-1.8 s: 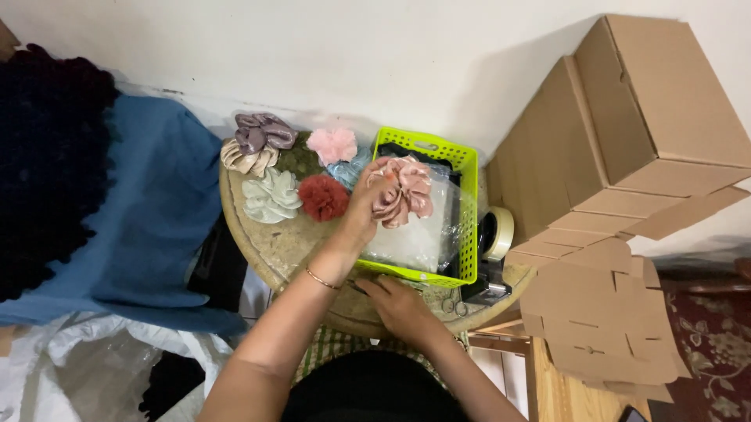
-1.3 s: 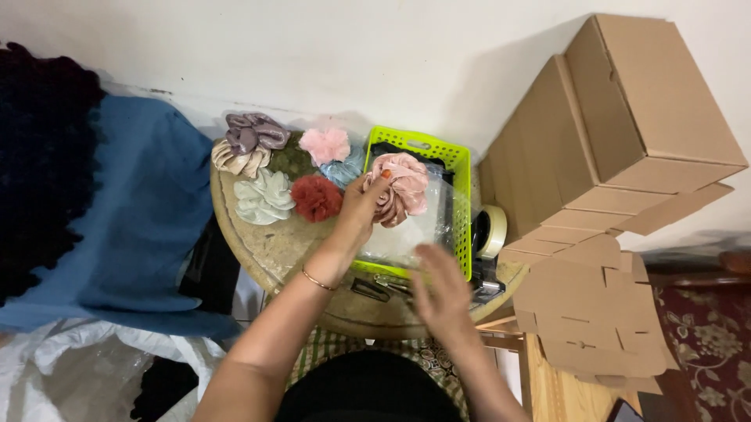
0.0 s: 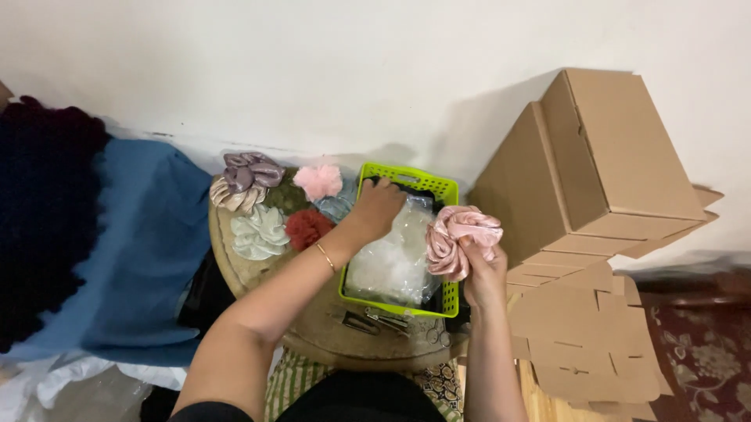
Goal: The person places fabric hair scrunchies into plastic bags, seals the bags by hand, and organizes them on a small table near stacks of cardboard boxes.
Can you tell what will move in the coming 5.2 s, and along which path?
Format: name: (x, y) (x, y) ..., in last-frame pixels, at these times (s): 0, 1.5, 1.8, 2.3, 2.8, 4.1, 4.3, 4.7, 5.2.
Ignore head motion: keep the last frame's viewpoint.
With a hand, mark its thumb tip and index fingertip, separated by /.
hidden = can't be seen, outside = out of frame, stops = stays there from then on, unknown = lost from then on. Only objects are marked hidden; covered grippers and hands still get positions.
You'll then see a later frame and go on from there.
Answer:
pink satin scrunchie: (461, 240) (468, 265) (476, 271) (487, 278) (488, 280) (463, 266) (473, 263) (460, 267) (476, 259)
clear plastic bag: (405, 234) (459, 209) (447, 210) (427, 239) (413, 267) (412, 230) (417, 229) (412, 229) (413, 224)
left hand: (384, 214)/(400, 200) (427, 181)/(430, 175) (418, 178)/(423, 173) (412, 205)/(423, 201) (422, 224)/(434, 219) (388, 226)/(403, 234) (391, 237)/(378, 237) (421, 253)/(432, 217) (410, 229)/(417, 232)
right hand: (460, 233)/(466, 233) (482, 259)/(477, 251) (498, 271)/(508, 239) (483, 237)/(465, 228) (468, 242)/(456, 244) (442, 245)/(444, 243) (451, 241)/(451, 239) (441, 240)/(440, 239) (479, 228)/(472, 222)

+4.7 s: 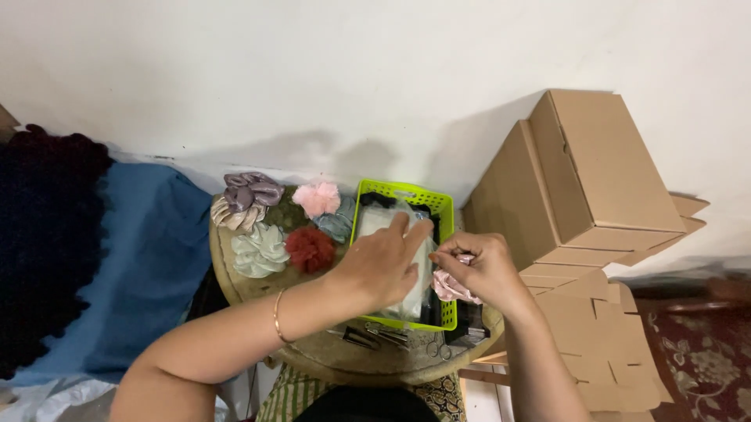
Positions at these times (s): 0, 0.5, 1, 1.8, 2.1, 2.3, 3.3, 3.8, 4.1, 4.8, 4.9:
pink satin scrunchie: (452, 284) (468, 275) (460, 261) (425, 248) (426, 241) (409, 243) (426, 270) (406, 265) (401, 246) (390, 247) (383, 244)
clear plastic bag: (405, 249) (406, 243) (404, 228) (402, 218) (411, 222) (406, 235) (425, 269) (409, 264) (405, 256) (399, 254) (394, 251)
left hand: (414, 271)/(424, 236) (403, 248)/(410, 251) (416, 257)/(433, 231) (452, 265)/(457, 250) (455, 273)/(463, 255) (461, 290)/(466, 275) (385, 276)/(384, 246) (384, 268)/(375, 232) (403, 283)/(380, 233) (396, 266)/(395, 252) (387, 263)/(385, 249)
right hand: (433, 258)/(433, 257) (470, 245)/(463, 239) (472, 251)/(493, 232) (440, 289)/(449, 245) (445, 271)/(457, 240) (438, 272)/(448, 238) (427, 270)/(434, 250) (397, 290)/(425, 246) (402, 281)/(432, 239) (412, 273)/(426, 241) (417, 281)/(426, 247)

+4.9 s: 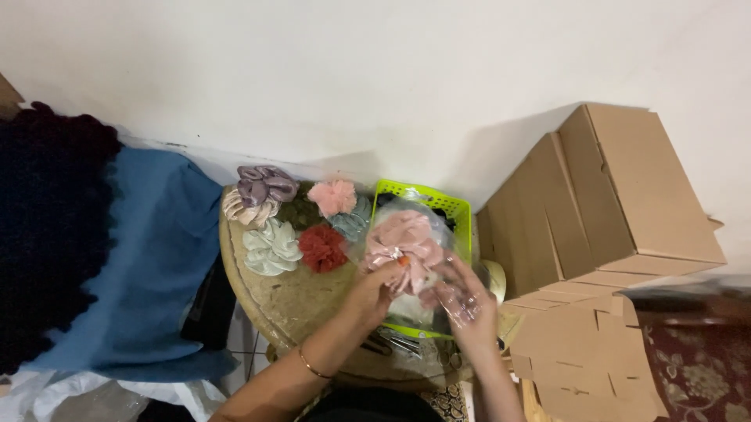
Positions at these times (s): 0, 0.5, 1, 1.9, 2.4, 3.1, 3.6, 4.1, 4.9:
pink satin scrunchie: (402, 247) (384, 223) (412, 283) (406, 298) (407, 302) (410, 319) (413, 317) (421, 301) (434, 276)
clear plastic bag: (413, 256) (403, 229) (417, 281) (407, 293) (408, 303) (409, 324) (413, 324) (421, 304) (435, 276)
left hand: (406, 268)/(404, 253) (393, 244)/(391, 236) (355, 255)/(339, 201) (392, 254)/(383, 240) (400, 257)/(408, 255) (411, 294)/(417, 278) (401, 281)/(390, 300) (396, 260)/(411, 235) (416, 285)/(418, 261)
right hand: (437, 288)/(448, 254) (406, 308)/(425, 255) (445, 258)/(420, 254) (455, 267)/(444, 255) (464, 273)/(451, 267) (448, 294)/(440, 287) (472, 322)/(443, 323) (446, 314)/(456, 306) (515, 299)/(544, 258)

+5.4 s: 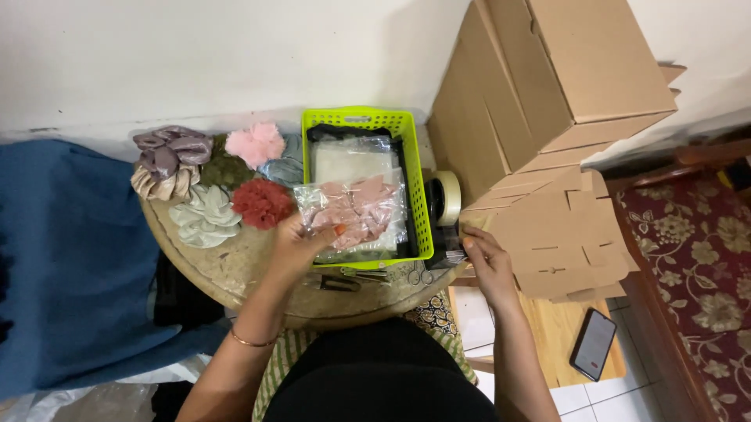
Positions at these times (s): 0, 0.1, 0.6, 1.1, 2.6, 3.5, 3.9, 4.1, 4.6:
pink satin scrunchie: (353, 211) (354, 213) (352, 213) (351, 211) (475, 310) (472, 305) (451, 290) (435, 261) (412, 224)
clear plastic bag: (352, 213) (353, 215) (350, 214) (349, 212) (471, 306) (467, 300) (447, 286) (430, 260) (408, 225)
left hand: (341, 230)/(334, 214) (336, 234)/(330, 221) (342, 230)/(336, 217) (340, 230)/(336, 217) (447, 305)/(458, 284) (443, 298)/(450, 276) (418, 293)/(422, 269) (409, 272)/(404, 251) (392, 248)/(386, 222)
right hand: (467, 239)/(458, 238) (465, 238)/(454, 238) (457, 241)/(455, 244) (462, 246)/(457, 251) (459, 246)/(455, 256) (462, 271)/(457, 275) (456, 272)/(466, 248) (455, 273)/(459, 265) (484, 282)/(484, 278)

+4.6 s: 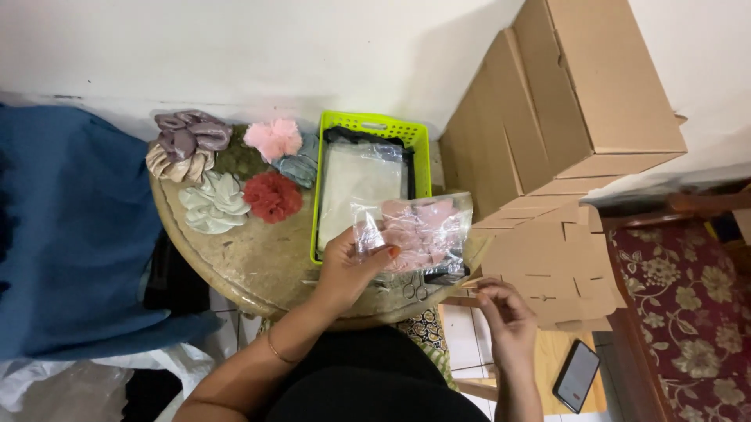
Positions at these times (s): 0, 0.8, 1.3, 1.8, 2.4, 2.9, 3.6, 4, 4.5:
pink satin scrunchie: (418, 232) (401, 223) (398, 221) (398, 226) (400, 230) (403, 234) (378, 211) (389, 236) (392, 225)
clear plastic bag: (413, 232) (400, 222) (398, 220) (397, 225) (400, 229) (403, 234) (378, 211) (386, 235) (392, 228)
left hand: (395, 253)/(392, 227) (386, 244)/(382, 227) (389, 253)/(380, 230) (388, 260)/(378, 233) (387, 258)/(375, 228) (362, 218)/(365, 205) (366, 213)/(375, 205) (377, 222)/(382, 231) (396, 248)/(381, 204)
right hand: (479, 298)/(480, 294) (412, 257)/(434, 222) (413, 240)/(437, 207) (409, 241)/(452, 194) (403, 240)/(472, 177) (398, 256)/(443, 190) (352, 289)/(357, 251) (421, 244)/(434, 195) (392, 212)/(435, 160)

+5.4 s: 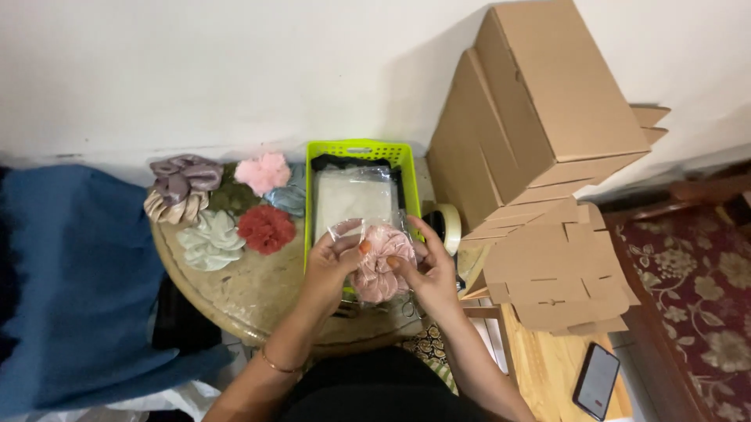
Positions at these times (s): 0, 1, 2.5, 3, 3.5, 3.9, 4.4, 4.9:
pink satin scrunchie: (383, 263) (359, 251) (358, 156) stops
clear plastic bag: (380, 258) (353, 251) (360, 154) stops
left hand: (371, 248)/(358, 222) (357, 256)/(339, 229) unknown
right hand: (391, 260)/(416, 212) (394, 271)/(408, 225) (412, 277)/(409, 255) (403, 277)/(399, 258) (401, 279)/(397, 261) (374, 255)/(369, 241) (370, 259)/(363, 247) (370, 261)/(366, 249)

